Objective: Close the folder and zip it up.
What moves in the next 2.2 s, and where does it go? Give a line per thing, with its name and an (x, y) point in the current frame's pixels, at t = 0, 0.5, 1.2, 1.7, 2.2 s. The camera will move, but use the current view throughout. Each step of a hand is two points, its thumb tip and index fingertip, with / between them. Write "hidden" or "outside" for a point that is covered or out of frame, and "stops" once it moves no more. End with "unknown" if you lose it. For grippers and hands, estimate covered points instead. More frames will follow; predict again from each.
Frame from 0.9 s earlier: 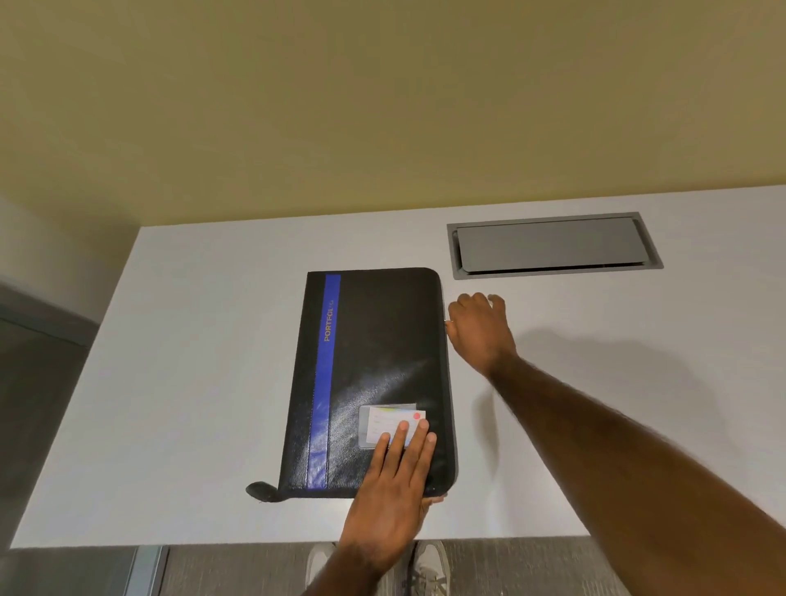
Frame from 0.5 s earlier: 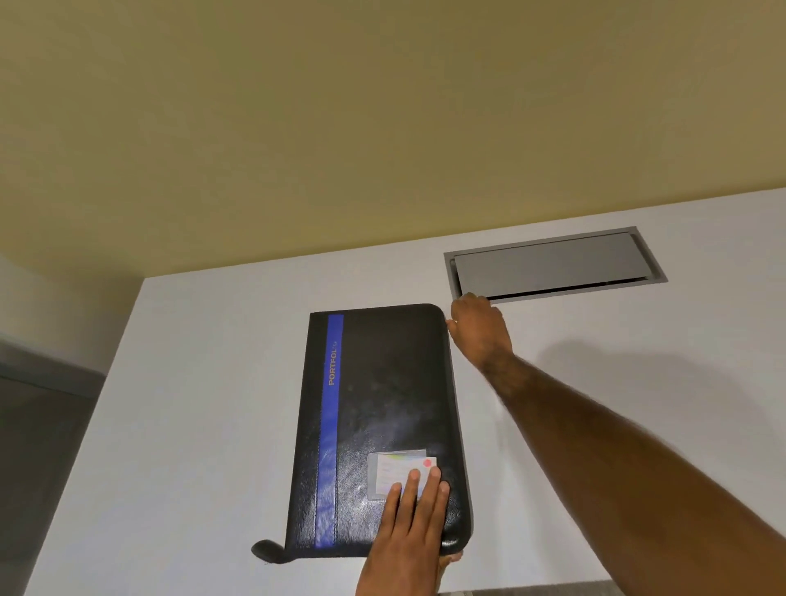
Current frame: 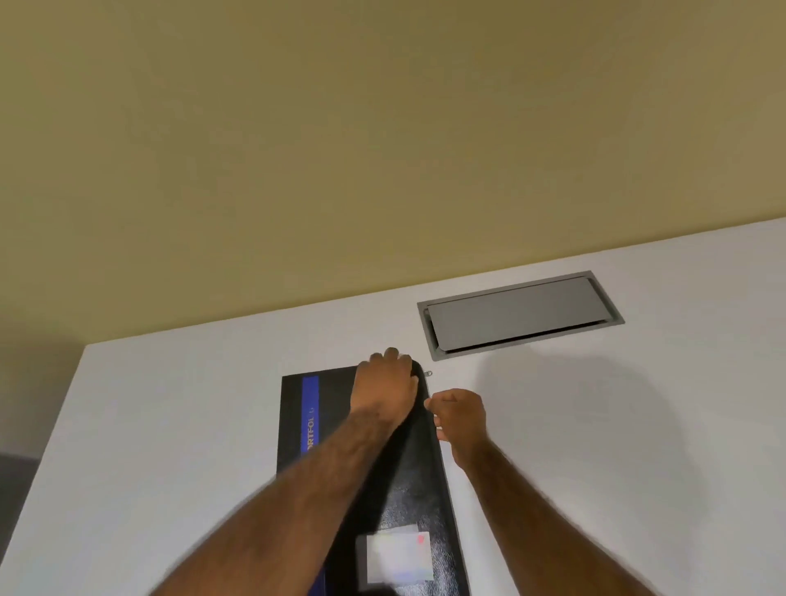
left hand: (416, 372)/(407, 360) (420, 371)/(419, 350) (354, 353)/(341, 359) (277, 368)/(279, 368) (308, 429)/(284, 403)

